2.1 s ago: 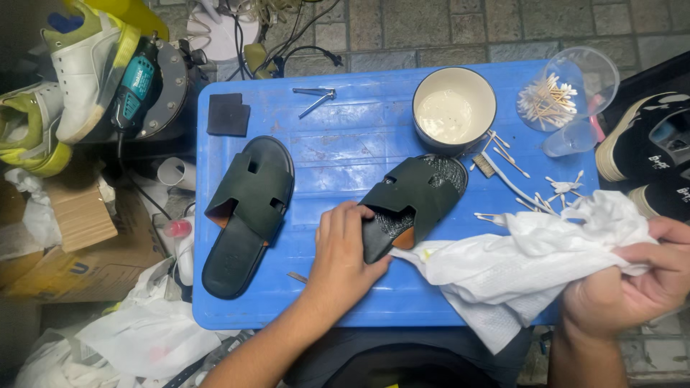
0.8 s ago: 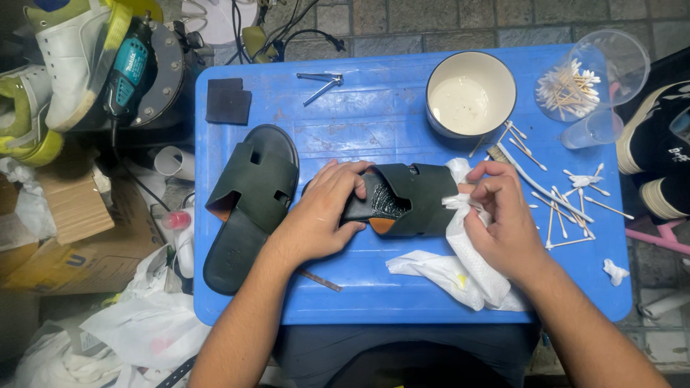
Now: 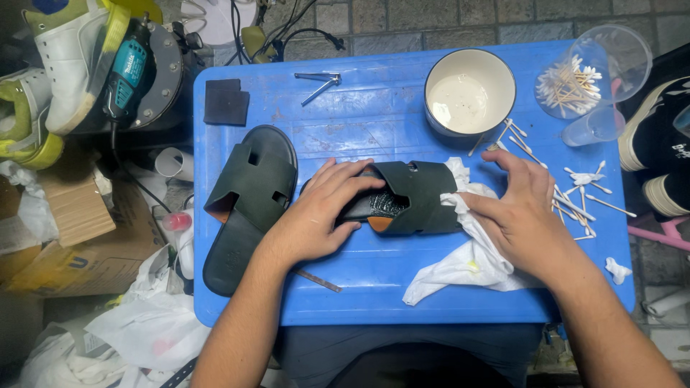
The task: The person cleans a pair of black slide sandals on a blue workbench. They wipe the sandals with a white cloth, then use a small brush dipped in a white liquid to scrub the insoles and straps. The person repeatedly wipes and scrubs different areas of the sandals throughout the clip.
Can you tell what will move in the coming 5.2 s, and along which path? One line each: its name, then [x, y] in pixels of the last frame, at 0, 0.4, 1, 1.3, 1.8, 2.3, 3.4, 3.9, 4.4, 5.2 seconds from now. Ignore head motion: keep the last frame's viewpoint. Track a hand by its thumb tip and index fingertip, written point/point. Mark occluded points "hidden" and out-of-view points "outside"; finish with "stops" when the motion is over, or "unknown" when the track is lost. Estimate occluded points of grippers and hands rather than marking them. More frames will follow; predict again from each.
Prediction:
white cloth: [469, 253] [468, 249] [462, 254] [458, 260] [456, 247] [450, 234] [457, 246] [479, 229] [473, 231] [466, 204]
left hand: [359, 227]/[382, 181] [367, 217]/[380, 168] [392, 209]/[390, 179] [407, 209]/[403, 185] [380, 196]/[375, 190] [367, 202]/[357, 204] [405, 201]/[356, 143] [386, 208]/[364, 151] [371, 188]/[377, 160] [373, 189]/[379, 158]
right hand: [468, 221]/[457, 203] [462, 210]/[450, 197] [454, 199]/[470, 177] [452, 209]/[451, 178] [459, 237]/[469, 209] [445, 206]/[451, 187] [446, 230]/[435, 209] [493, 233]/[479, 208] [463, 232]/[473, 208] [458, 216]/[455, 172]

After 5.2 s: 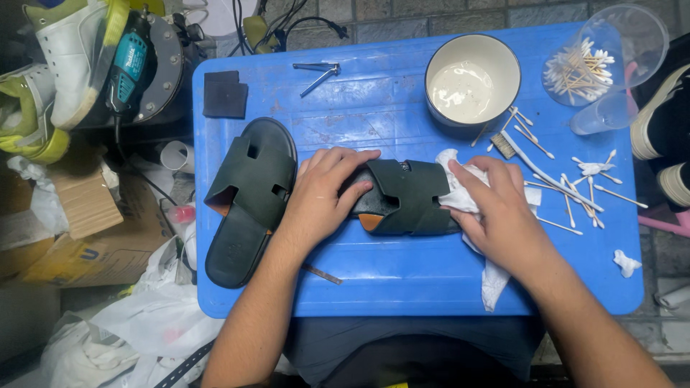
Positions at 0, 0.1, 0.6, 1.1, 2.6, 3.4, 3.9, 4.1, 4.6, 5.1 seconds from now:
dark slide sandal: [388, 196] [389, 196] [390, 198] [390, 200] [408, 212] [404, 214] stops
white cloth: [466, 199] [464, 200] [481, 232] [518, 226] [459, 227] [447, 211] [444, 210] [447, 237] [452, 203] [466, 249]
left hand: [371, 185]/[376, 153] [372, 176]/[375, 155] [363, 168]/[371, 160] [374, 177]/[381, 161] [380, 246]/[411, 154] [375, 251]/[405, 164] [375, 246]/[403, 167] stops
right hand: [458, 212]/[455, 167] [460, 214]/[447, 169] [473, 257]/[450, 234] [522, 216]/[529, 198] [468, 246]/[467, 219] [419, 289]/[411, 233] [398, 272]/[392, 235] [441, 302]/[432, 255] [381, 273]/[381, 236] [426, 307]/[428, 252]

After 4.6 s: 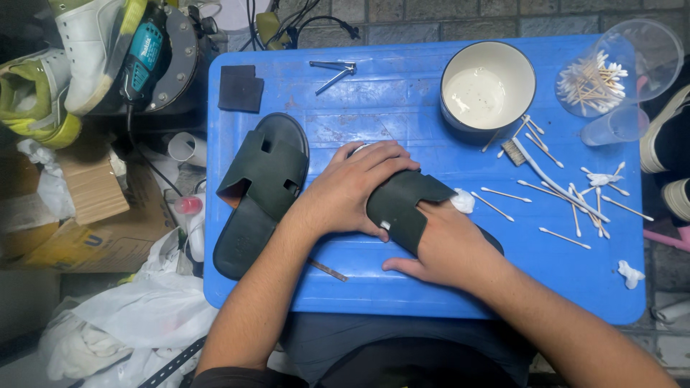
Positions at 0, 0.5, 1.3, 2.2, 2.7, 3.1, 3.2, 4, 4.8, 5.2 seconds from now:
dark slide sandal: [415, 212] [414, 214] [400, 213] [401, 222] [398, 201] [394, 193] [394, 190] [398, 191] [393, 189] [402, 178]
white cloth: [461, 203] [475, 248] [516, 248] [493, 226] [509, 225] [477, 224] [474, 222] [475, 218] [492, 240] [493, 244]
left hand: [380, 245]/[414, 166] [379, 246]/[412, 167] [371, 248]/[377, 166] [415, 273]/[358, 212] [409, 264]/[391, 221] [388, 242]/[383, 151] [388, 248]/[393, 138] [397, 241]/[400, 142] [370, 199]/[389, 132] [375, 196]/[373, 125]
right hand: [389, 270]/[390, 233] [433, 304]/[437, 250] [529, 262]/[528, 231] [501, 226]/[501, 203] [520, 224]/[533, 204] [455, 273]/[467, 228] [455, 263]/[461, 233] [463, 233]/[463, 221] [490, 243]/[503, 238] [506, 239]/[526, 232]

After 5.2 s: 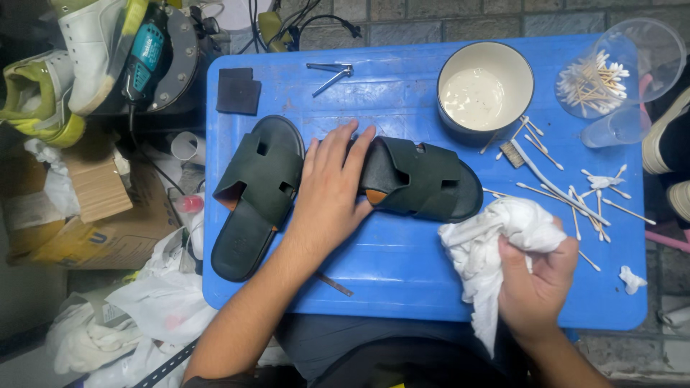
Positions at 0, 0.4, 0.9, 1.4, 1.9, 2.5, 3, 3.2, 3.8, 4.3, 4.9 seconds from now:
dark slide sandal: [401, 179] [390, 181] [386, 174] [332, 156] [249, 153] stops
dark slide sandal: [258, 196] [258, 196] [255, 188] [197, 194] [303, 248] [382, 207] stops
white cloth: [494, 246] [384, 274] [244, 275] [153, 282] [197, 348] [303, 367] [302, 348] [340, 362] [420, 328] [335, 306] [288, 295]
white toothbrush: [548, 183] [548, 183] [548, 183] [548, 183] [548, 183] [548, 183] [548, 183] [548, 183] [548, 183] [548, 183] [586, 173]
thin metal file: [334, 285] [334, 285] [334, 285] [334, 285] [334, 285] [344, 289] [344, 287] [380, 281] [602, 176] [594, 162] [596, 171]
left hand: [374, 197]/[371, 125] [399, 288]/[405, 237] [275, 214]/[254, 216] [180, 228]/[153, 244] [275, 277]/[274, 265] [331, 291]/[342, 275] [332, 288]/[329, 280] [367, 291]/[361, 278] [433, 288]/[406, 267] [329, 251]/[336, 246] [337, 243]/[324, 183]
right hand: [506, 240]/[527, 234] [426, 271]/[426, 234] [427, 221]/[449, 168] [394, 174]/[403, 148] [367, 151]/[354, 146] [485, 199]/[481, 187] [490, 200]/[487, 192] [464, 257]/[462, 231] [627, 198]/[630, 198] [579, 179]/[600, 181] [588, 188]/[603, 183]

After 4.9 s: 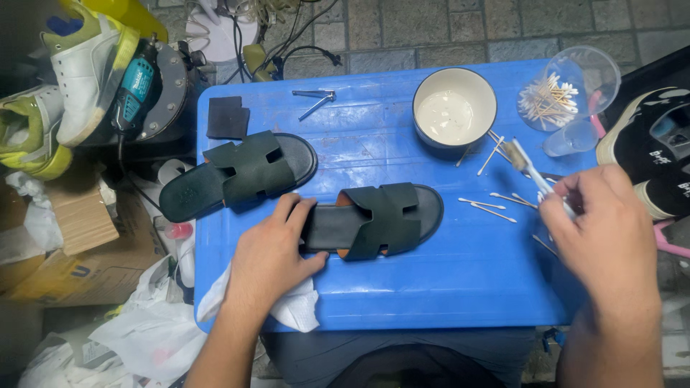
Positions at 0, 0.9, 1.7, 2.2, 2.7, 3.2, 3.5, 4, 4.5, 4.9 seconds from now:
dark slide sandal: [362, 223] [380, 226] [387, 238] [377, 235] [369, 211] stops
white cloth: [282, 302] [293, 253] [278, 276] [295, 298] stops
white toothbrush: [541, 183] [474, 110] [468, 115] [499, 113] [414, 207] [430, 192] [404, 200] [418, 193] [438, 189] [436, 195]
left hand: [326, 258]/[312, 202] [369, 221]/[345, 209] [355, 272]/[391, 193] [379, 286]/[346, 208] [387, 256]/[334, 206] [384, 261]/[337, 181] stops
right hand: [545, 196]/[557, 191] [492, 123]/[491, 115] [492, 114]/[487, 120] [516, 128]/[513, 107] [437, 230]/[422, 208] [439, 220]/[431, 198] [418, 222]/[410, 202] [431, 223]/[418, 199] [448, 219]/[443, 197] [450, 222]/[443, 202]

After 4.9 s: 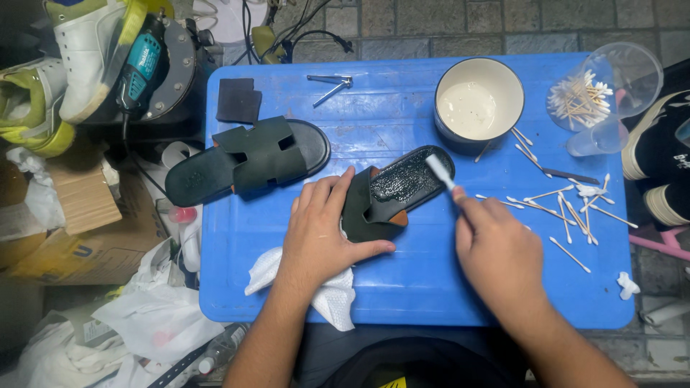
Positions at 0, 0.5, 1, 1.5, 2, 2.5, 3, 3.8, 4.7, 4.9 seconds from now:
white toothbrush: [452, 186] [437, 211] [402, 199] [400, 180] [413, 210] [523, 94] [496, 123] [382, 217] [443, 207] [420, 214]
left hand: [394, 252]/[349, 166] [393, 253]/[349, 167] [386, 250]/[354, 166] [387, 254]/[353, 166] [368, 248]/[372, 164] [370, 253]/[357, 190] [367, 252]/[352, 189] stops
right hand: [464, 214]/[457, 194] [451, 238]/[443, 220] [432, 214]/[407, 196] [422, 201]/[404, 187] [434, 228]/[416, 211] [547, 108]/[536, 92] [526, 137]/[515, 116] [404, 231]/[382, 214] [464, 232]/[456, 215] [442, 232]/[428, 215]

